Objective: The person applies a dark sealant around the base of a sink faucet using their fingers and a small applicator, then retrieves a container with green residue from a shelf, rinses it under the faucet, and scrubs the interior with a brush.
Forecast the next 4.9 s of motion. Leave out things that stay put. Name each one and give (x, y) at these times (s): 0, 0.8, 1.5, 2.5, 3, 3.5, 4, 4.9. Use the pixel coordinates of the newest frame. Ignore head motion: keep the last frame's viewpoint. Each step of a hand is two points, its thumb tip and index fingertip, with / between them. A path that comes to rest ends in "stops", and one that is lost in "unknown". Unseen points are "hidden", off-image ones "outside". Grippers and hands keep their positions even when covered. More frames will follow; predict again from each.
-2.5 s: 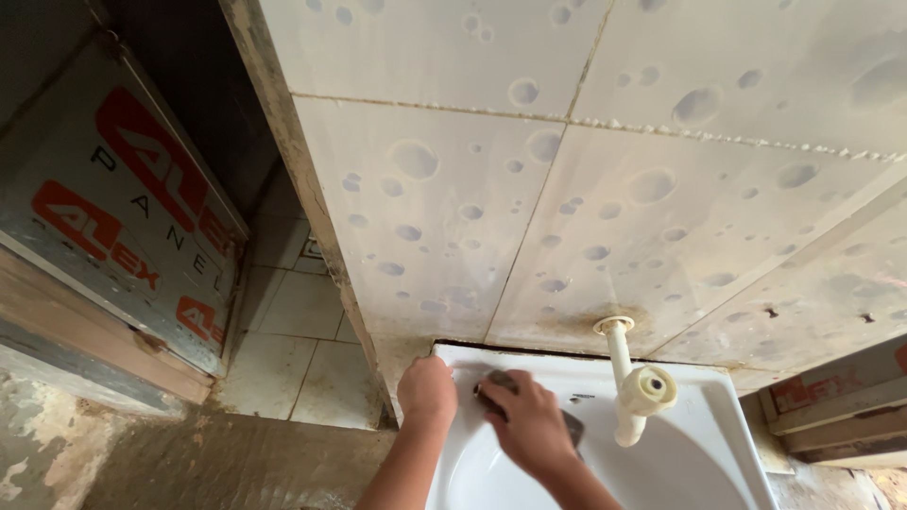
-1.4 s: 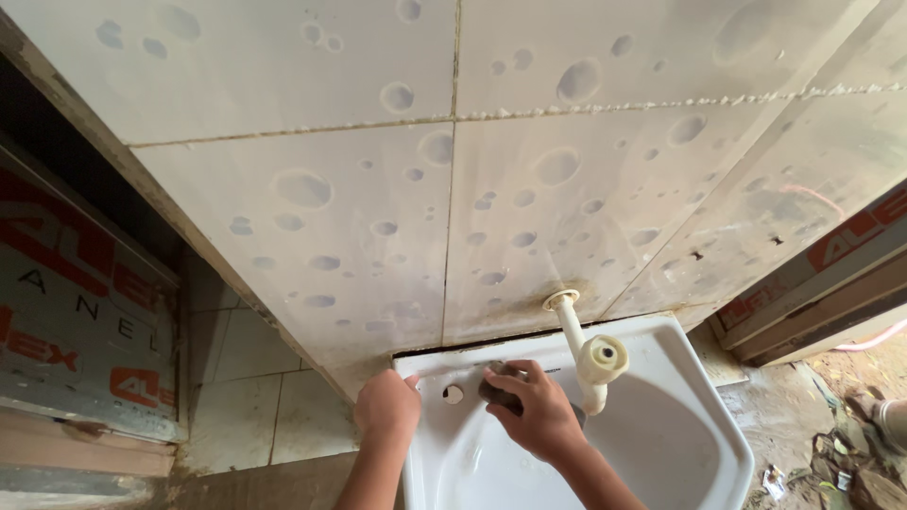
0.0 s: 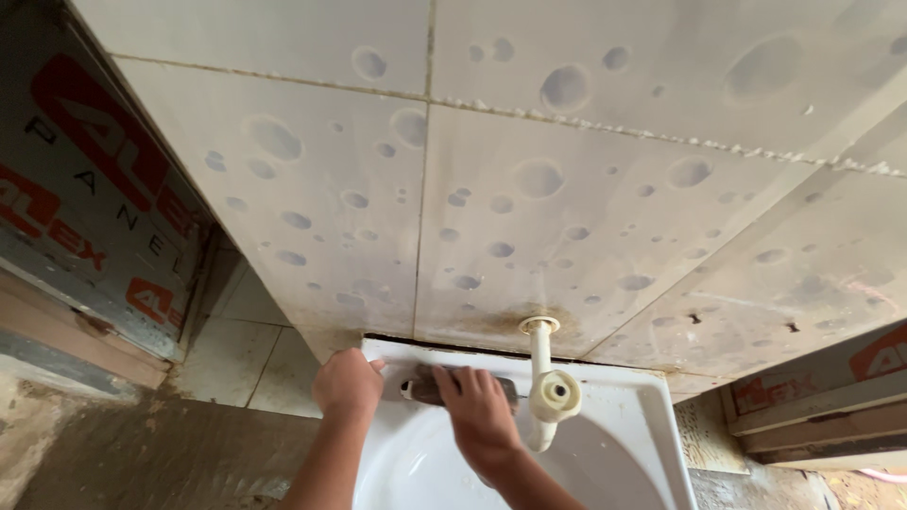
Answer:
scrub brush with white bristles: (461, 388) (447, 386) (463, 393) outside outside hidden hidden hidden
left hand: (382, 362)/(365, 372) (373, 379)/(360, 389) (380, 374)/(367, 381) (447, 329)/(451, 265) (591, 332)/(604, 321) outside outside outside
right hand: (462, 403)/(442, 366) (442, 405)/(434, 388) (464, 416)/(453, 393) (470, 360)/(465, 295) (610, 359)/(619, 323) outside outside outside

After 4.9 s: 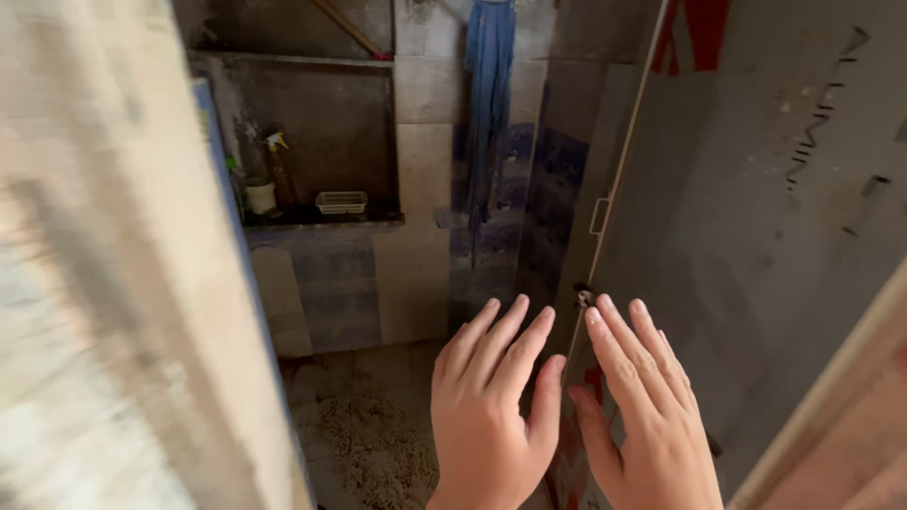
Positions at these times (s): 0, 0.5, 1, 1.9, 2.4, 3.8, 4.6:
cream plastic container with green residue: (261, 197) (261, 197) (261, 197) (261, 197) (261, 197) (261, 197) (305, 226)
left hand: (556, 353)/(545, 307) (541, 271)/(529, 242) (466, 223)/(456, 205) (361, 176)/(357, 159) (339, 165)/(335, 152) (299, 174)/(294, 169) (295, 207)/(298, 214)
right hand: (587, 388)/(595, 310) (563, 291)/(573, 234) (493, 231)/(492, 192) (385, 174)/(382, 151) (361, 169)/(357, 150) (310, 170)/(309, 160) (303, 231)/(301, 230)

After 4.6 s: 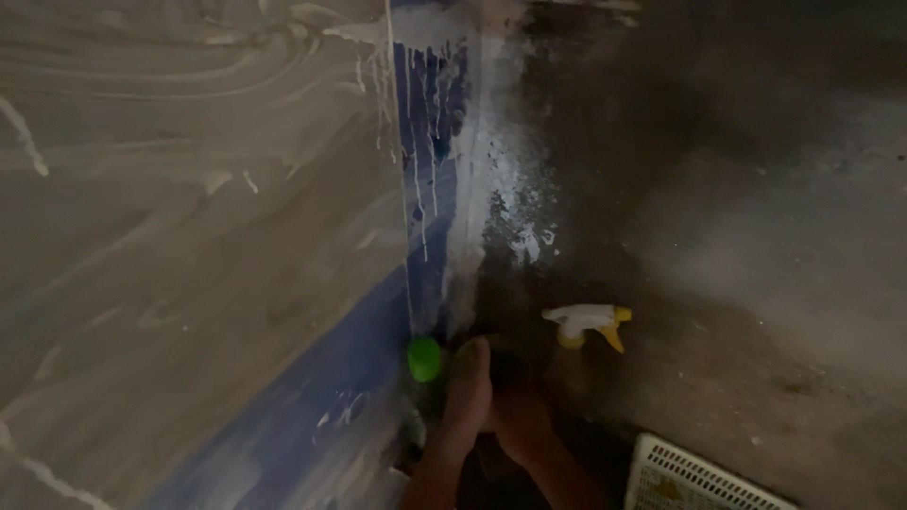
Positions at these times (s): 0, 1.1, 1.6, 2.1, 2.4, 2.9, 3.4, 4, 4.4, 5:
cream plastic container with green residue: (489, 411) (506, 286) (576, 407) outside hidden hidden hidden hidden hidden hidden
left hand: (482, 340)/(491, 340) (443, 253)/(433, 234) (449, 297)/(483, 258) (423, 445)/(482, 338) unknown
right hand: (482, 411)/(482, 390) (524, 332)/(521, 291) (616, 401)/(727, 278) outside unknown

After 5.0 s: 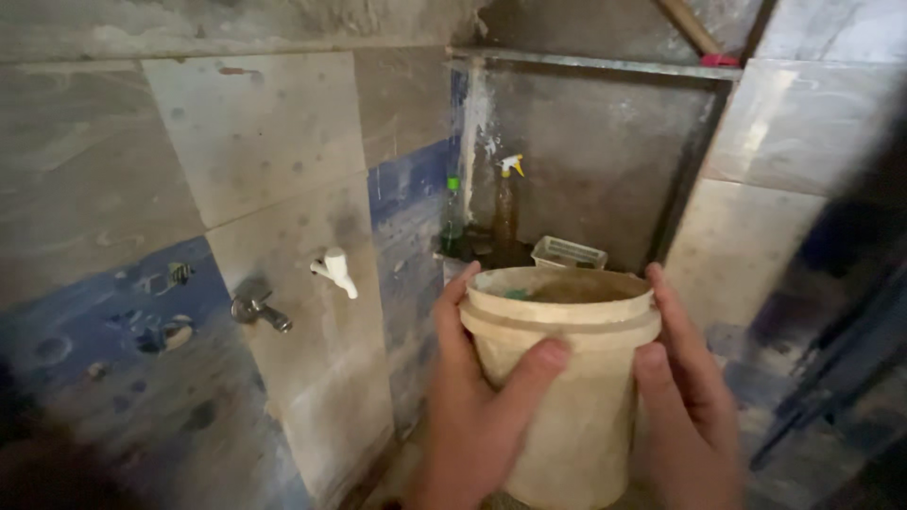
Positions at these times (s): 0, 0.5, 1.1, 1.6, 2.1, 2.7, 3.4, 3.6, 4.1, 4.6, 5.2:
cream plastic container with green residue: (563, 380) outside hidden hidden hidden hidden hidden hidden hidden hidden hidden
left hand: (553, 348)/(482, 270) outside/(558, 376) unknown
right hand: (646, 346)/(654, 283) outside/(835, 395) unknown

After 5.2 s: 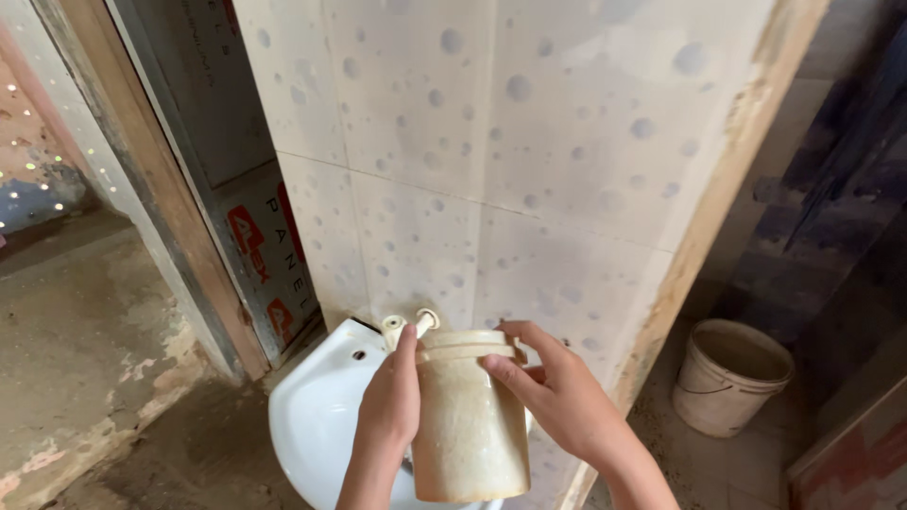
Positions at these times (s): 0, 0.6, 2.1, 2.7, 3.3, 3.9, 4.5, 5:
cream plastic container with green residue: (469, 414) (378, 364) (379, 376) (371, 359) (362, 355) (375, 364) (331, 297) (331, 297)
cream plastic faucet knob: (393, 327) (393, 327) hidden hidden hidden (373, 301) (386, 307) (393, 315)
left hand: (409, 328)/(420, 364) (382, 385)/(378, 368) (378, 389)/(382, 387) (377, 379)/(374, 370) (367, 384)/(373, 370) (387, 379)/(372, 384) (375, 279)/(390, 278) (391, 303)/(406, 305)
right hand: (485, 358)/(497, 333) (423, 404)/(427, 385) (352, 306)/(355, 288) (364, 318)/(349, 313) (361, 326)/(362, 290) (365, 320)/(372, 295) (377, 327)/(377, 309) (382, 334)/(393, 303)

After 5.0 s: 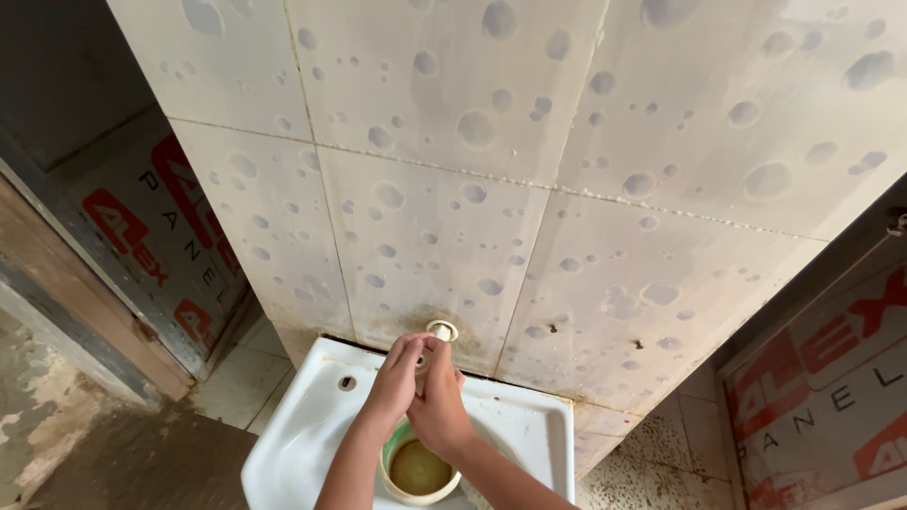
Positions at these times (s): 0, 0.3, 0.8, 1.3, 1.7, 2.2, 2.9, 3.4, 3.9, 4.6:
cream plastic faucet knob: (421, 360) (422, 360) (421, 359) (432, 360) (432, 360) (432, 360) (431, 365) (446, 371) (441, 363) (441, 363)
left hand: (415, 341)/(432, 338) (414, 342)/(426, 335) (406, 350)/(420, 340) (394, 401)/(411, 402) (388, 409)/(408, 402) (412, 405)/(437, 398) (430, 395)/(440, 400) (449, 336)/(469, 336) (420, 398)/(437, 398) (436, 414)/(460, 414)
right hand: (409, 392)/(421, 343) (409, 382)/(415, 342) (406, 377)/(407, 351) (410, 420)/(400, 418) (431, 412)/(418, 414) (458, 397)/(454, 398) (433, 365)/(444, 367) (440, 391)/(453, 353) (445, 412)/(430, 408) (484, 416)/(475, 416)

